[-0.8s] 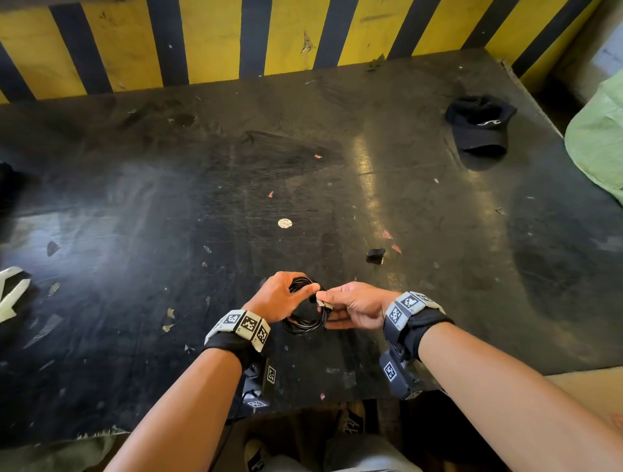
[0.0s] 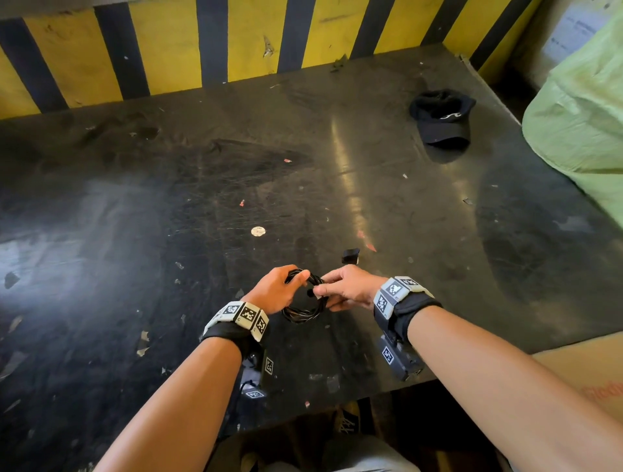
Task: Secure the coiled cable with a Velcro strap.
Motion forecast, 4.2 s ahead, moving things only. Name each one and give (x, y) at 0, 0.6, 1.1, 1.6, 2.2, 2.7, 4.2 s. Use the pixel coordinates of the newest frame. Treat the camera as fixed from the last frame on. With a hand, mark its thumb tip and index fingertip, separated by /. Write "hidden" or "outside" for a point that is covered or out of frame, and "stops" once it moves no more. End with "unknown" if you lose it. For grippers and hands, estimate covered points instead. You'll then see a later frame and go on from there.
coiled black cable: (304, 297) (398, 272) (399, 269) (346, 257) (311, 276) (320, 277) (307, 293)
small black Velcro strap: (350, 256) (357, 255) (347, 249) (313, 277) (293, 290) (301, 295) (295, 300)
left hand: (308, 272)/(305, 285) (356, 256)/(349, 244) (347, 250)/(350, 250) (313, 267)/(314, 271) (287, 281)/(296, 285) (295, 293)/(308, 293) (289, 307)/(295, 302)
right hand: (313, 291)/(313, 290) (408, 270)/(403, 256) (411, 267)/(407, 253) (359, 253)/(352, 235) (325, 271)/(318, 252) (331, 271)/(324, 253) (318, 283)/(309, 265)

